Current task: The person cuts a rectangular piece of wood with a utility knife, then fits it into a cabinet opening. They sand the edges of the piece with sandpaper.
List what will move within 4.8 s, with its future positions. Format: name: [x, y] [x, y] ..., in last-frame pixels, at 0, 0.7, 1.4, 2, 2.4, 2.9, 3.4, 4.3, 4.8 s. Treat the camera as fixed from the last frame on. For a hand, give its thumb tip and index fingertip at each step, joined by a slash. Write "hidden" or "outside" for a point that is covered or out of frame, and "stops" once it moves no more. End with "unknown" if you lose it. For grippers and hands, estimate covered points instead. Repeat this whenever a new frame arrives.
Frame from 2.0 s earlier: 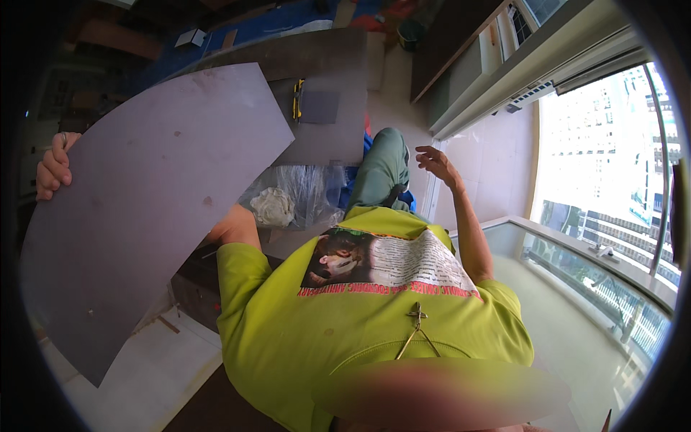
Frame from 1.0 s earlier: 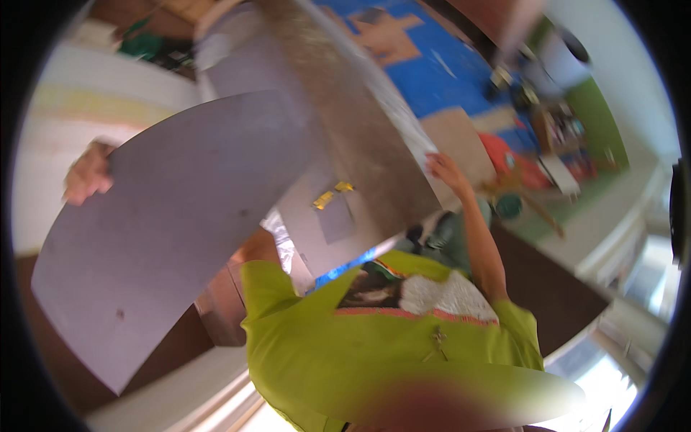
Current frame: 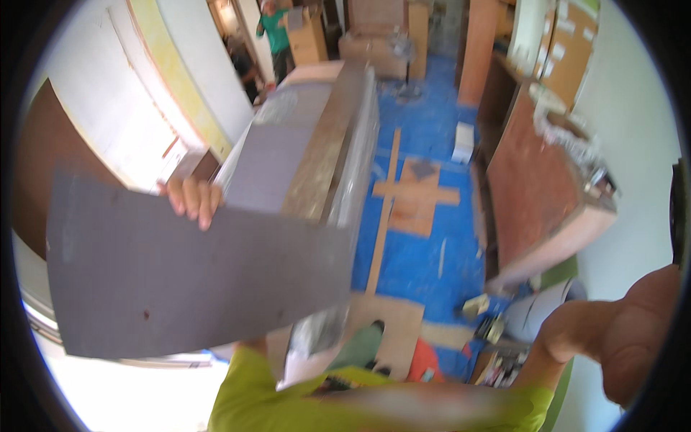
long gray laminate sheet: [200, 272] [258, 178] [358, 169] [395, 209] [405, 199] stops
small glue-coated spreader card: [471, 310] [471, 310] [471, 310] [471, 310] [471, 310] [471, 310] [471, 310] [492, 268] [450, 197]
left hand: [160, 184]/[177, 212] [263, 108]/[277, 119] [364, 107]/[376, 108] [362, 196]/[362, 197] [365, 219]/[368, 222] [401, 205]/[401, 207] [411, 206]/[411, 207] [439, 207]/[441, 207] [444, 198]/[444, 199]

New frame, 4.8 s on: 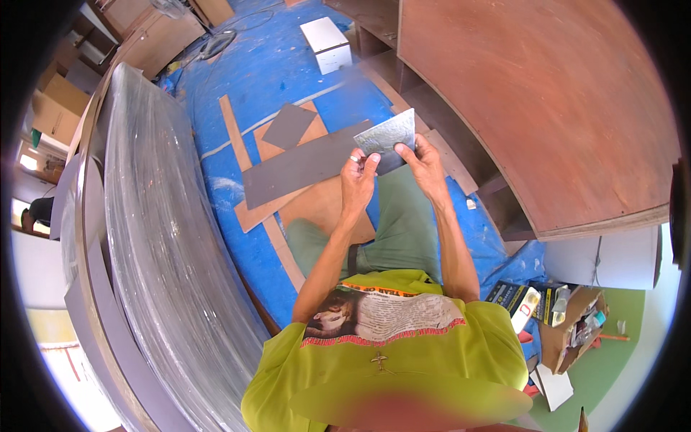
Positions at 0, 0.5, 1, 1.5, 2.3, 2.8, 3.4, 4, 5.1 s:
small glue-coated spreader card: [388, 140] [348, 132] [320, 134] [315, 137] [316, 138] [322, 136] [331, 136] [335, 138] [330, 142]
left hand: [376, 156]/[375, 158] [341, 153]/[339, 142] [318, 153]/[317, 147] [312, 155]/[311, 149] [315, 157]/[311, 146] [327, 155]/[322, 144] [333, 155]/[330, 146] [332, 159]/[328, 149] [332, 155]/[322, 146]
right hand: [399, 147]/[398, 143] [360, 125]/[356, 133] [330, 128]/[331, 128] [332, 115]/[331, 129] [335, 118]/[330, 120] [338, 107]/[337, 121] [346, 110]/[344, 119] [347, 118]/[345, 125] [352, 123]/[348, 126]

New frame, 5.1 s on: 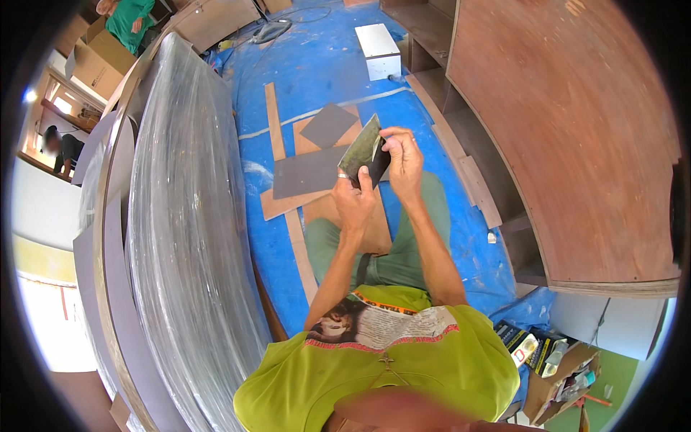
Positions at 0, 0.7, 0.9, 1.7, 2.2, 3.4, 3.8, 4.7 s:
left hand: [364, 167]/[357, 156] [359, 170]/[353, 164] [358, 170]/[353, 163] [364, 176]/[352, 169] [365, 174]/[359, 167] [364, 176]/[357, 171] [362, 177]/[352, 170] [363, 176]/[351, 169]
right hand: [390, 139]/[385, 141] [372, 152]/[376, 152] [375, 147]/[376, 146] [373, 155]/[375, 154] [390, 139]/[384, 143] [385, 143]/[382, 144] [373, 150]/[376, 151] [376, 151]/[379, 150]

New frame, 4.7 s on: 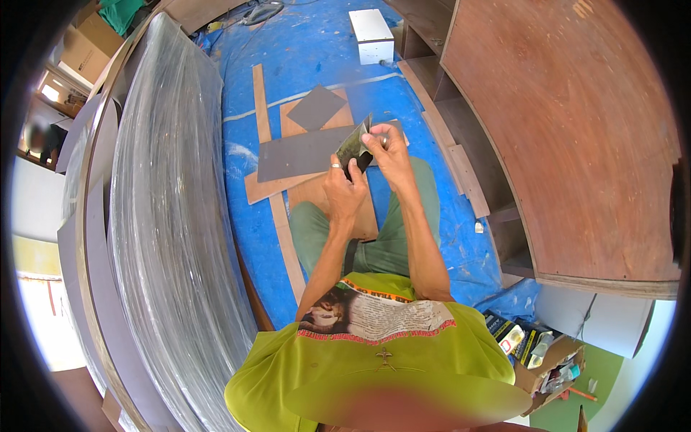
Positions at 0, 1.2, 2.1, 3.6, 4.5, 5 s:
small glue-coated spreader card: [355, 148] [352, 151] [350, 148] [344, 146] [340, 144] [348, 146]
left hand: [353, 160]/[341, 152] [350, 157]/[343, 145] [350, 158]/[339, 148] [345, 154]/[336, 144] [341, 153]/[332, 145] [345, 157]/[333, 148]
right hand: [368, 134]/[371, 133] [368, 128]/[366, 126] [363, 139]/[367, 138] [362, 132]/[359, 134] [353, 133]/[353, 133] [355, 136]/[356, 137]

